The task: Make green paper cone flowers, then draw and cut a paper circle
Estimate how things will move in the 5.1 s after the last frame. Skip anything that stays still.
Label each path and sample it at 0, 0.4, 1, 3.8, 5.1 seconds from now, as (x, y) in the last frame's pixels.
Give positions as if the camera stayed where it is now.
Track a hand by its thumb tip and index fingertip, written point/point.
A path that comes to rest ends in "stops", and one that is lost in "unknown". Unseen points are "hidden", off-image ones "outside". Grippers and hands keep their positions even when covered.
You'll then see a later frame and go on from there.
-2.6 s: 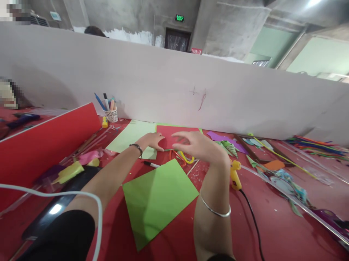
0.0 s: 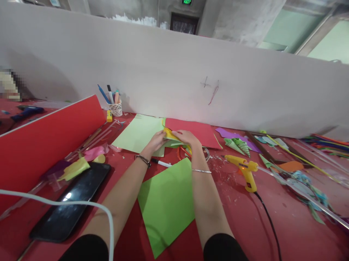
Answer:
bright green square paper: (169, 203) (169, 203) (169, 203) (176, 241) (161, 258)

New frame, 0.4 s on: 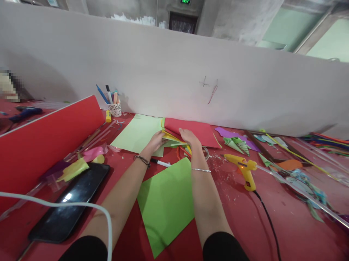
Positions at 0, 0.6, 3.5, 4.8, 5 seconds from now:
bright green square paper: (168, 203) (168, 203) (174, 241) (160, 258) (160, 254)

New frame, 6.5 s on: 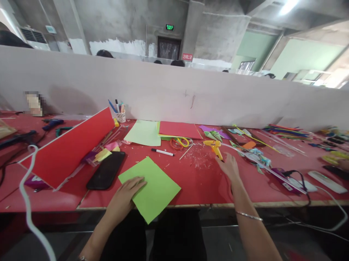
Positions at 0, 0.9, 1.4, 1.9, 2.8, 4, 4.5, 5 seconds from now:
bright green square paper: (150, 187) (151, 185) (153, 186) (128, 141) (142, 146) (139, 154) stops
white marker pen: (164, 152) (164, 152) (164, 152) (174, 143) (180, 151) (168, 130) stops
black marker cap: (154, 150) (154, 150) (154, 150) (160, 150) (171, 150) (160, 128) (161, 127) (164, 125)
yellow hot glue gun: (215, 146) (231, 151) stops
left hand: (134, 197)/(147, 184) (138, 195)/(149, 182) (136, 197)/(149, 185) (114, 155)/(115, 149) (137, 152)/(142, 153) (138, 153)/(141, 156) (142, 154)/(144, 156) (148, 157)/(151, 157)
right hand: (218, 158)/(225, 153) (234, 161)/(237, 161) (175, 154)/(174, 150) (177, 146)/(173, 141) (185, 153)/(182, 152) (170, 134)/(170, 131) (169, 132)/(169, 132) (170, 133)/(171, 135)

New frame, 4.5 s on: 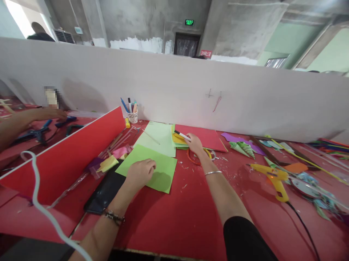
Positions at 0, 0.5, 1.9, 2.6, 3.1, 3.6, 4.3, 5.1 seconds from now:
red paper sheet: (200, 138) (202, 137) (202, 136) (207, 138) (212, 138) (200, 138) stops
pale green paper sheet: hidden hidden hidden (185, 132) (184, 113) (192, 148) (192, 229) (197, 252)
white marker pen: (185, 136) (187, 136) (185, 137) (191, 135) (199, 132) (208, 152) (239, 227) outside
black marker cap: (177, 132) (181, 131) (179, 133) (190, 127) (198, 123) (203, 144) (220, 218) outside
left hand: (152, 167)/(155, 170) (159, 172)/(163, 171) (179, 137)/(180, 139) (181, 134)/(183, 133) (181, 99)/(183, 96) (152, 135)/(154, 131) (142, 242)/(147, 219) outside
right hand: (185, 139)/(186, 139) (186, 140)/(187, 142) (181, 143)/(186, 138) (191, 137)/(190, 138) (196, 135)/(195, 137) unknown

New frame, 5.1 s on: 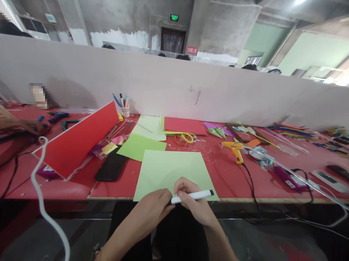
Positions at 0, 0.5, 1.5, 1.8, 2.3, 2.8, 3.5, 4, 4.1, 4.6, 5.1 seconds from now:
pale green paper sheet: (174, 174) (174, 174) (181, 172) (181, 172) (181, 173) (181, 173) (181, 173) (181, 173) (181, 173) (181, 173) (179, 176)
white marker pen: (193, 196) (263, 196) (199, 174) (192, 155) (179, 154) (175, 161) (175, 164) (174, 159) (176, 158) (186, 155) (188, 156)
black marker cap: (170, 202) (160, 186) (148, 166) (148, 168) (149, 169) (148, 169) (148, 169) (148, 169) (148, 169) (149, 169) (153, 177)
left hand: (173, 205)/(172, 203) (135, 203)/(132, 210) (154, 177)/(150, 168) (153, 180)/(151, 168) (153, 181)/(152, 170) (153, 181)/(152, 169) (154, 181)/(152, 169) (154, 181)/(152, 169) (154, 181)/(152, 169) (154, 180)/(153, 167) (158, 190)/(154, 176)
right hand: (178, 194)/(176, 196) (235, 183)/(234, 188) (191, 175)/(193, 170) (188, 152)/(185, 152) (176, 151)/(175, 152) (175, 156)/(173, 162) (174, 158)/(173, 165) (174, 155)/(172, 159) (175, 155)/(173, 158) (182, 151)/(179, 151) (187, 155)/(185, 155)

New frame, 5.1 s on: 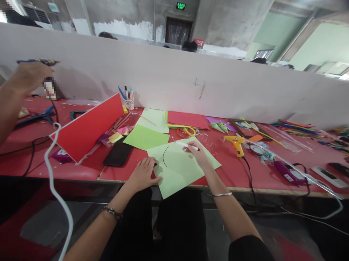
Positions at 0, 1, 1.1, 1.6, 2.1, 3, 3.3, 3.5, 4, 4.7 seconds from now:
pale green paper sheet: (181, 165) (181, 165) (181, 165) (181, 165) (179, 169) (177, 165) (171, 152) (174, 157) stops
white marker pen: (190, 146) (178, 153) (178, 153) (181, 150) (189, 149) (209, 152) (194, 150) (184, 150) (170, 145) (169, 149)
black marker cap: (155, 165) (153, 153) (153, 153) (153, 153) (149, 152) (141, 150) (137, 156) (143, 153) stops
left hand: (160, 176)/(157, 164) (160, 167)/(156, 151) (160, 167)/(156, 151) (160, 167)/(156, 151) (158, 164)/(152, 157) (148, 151)/(145, 153) (142, 157)/(140, 159) (147, 157)/(145, 157) stops
right hand: (188, 146)/(187, 146) (179, 154)/(177, 154) (179, 154)/(177, 154) (182, 152)/(181, 151) (190, 148)/(187, 147) (209, 152)/(207, 150) (197, 151)/(194, 149) (187, 149)/(184, 148) (173, 142)/(172, 144) (172, 146)/(170, 148)

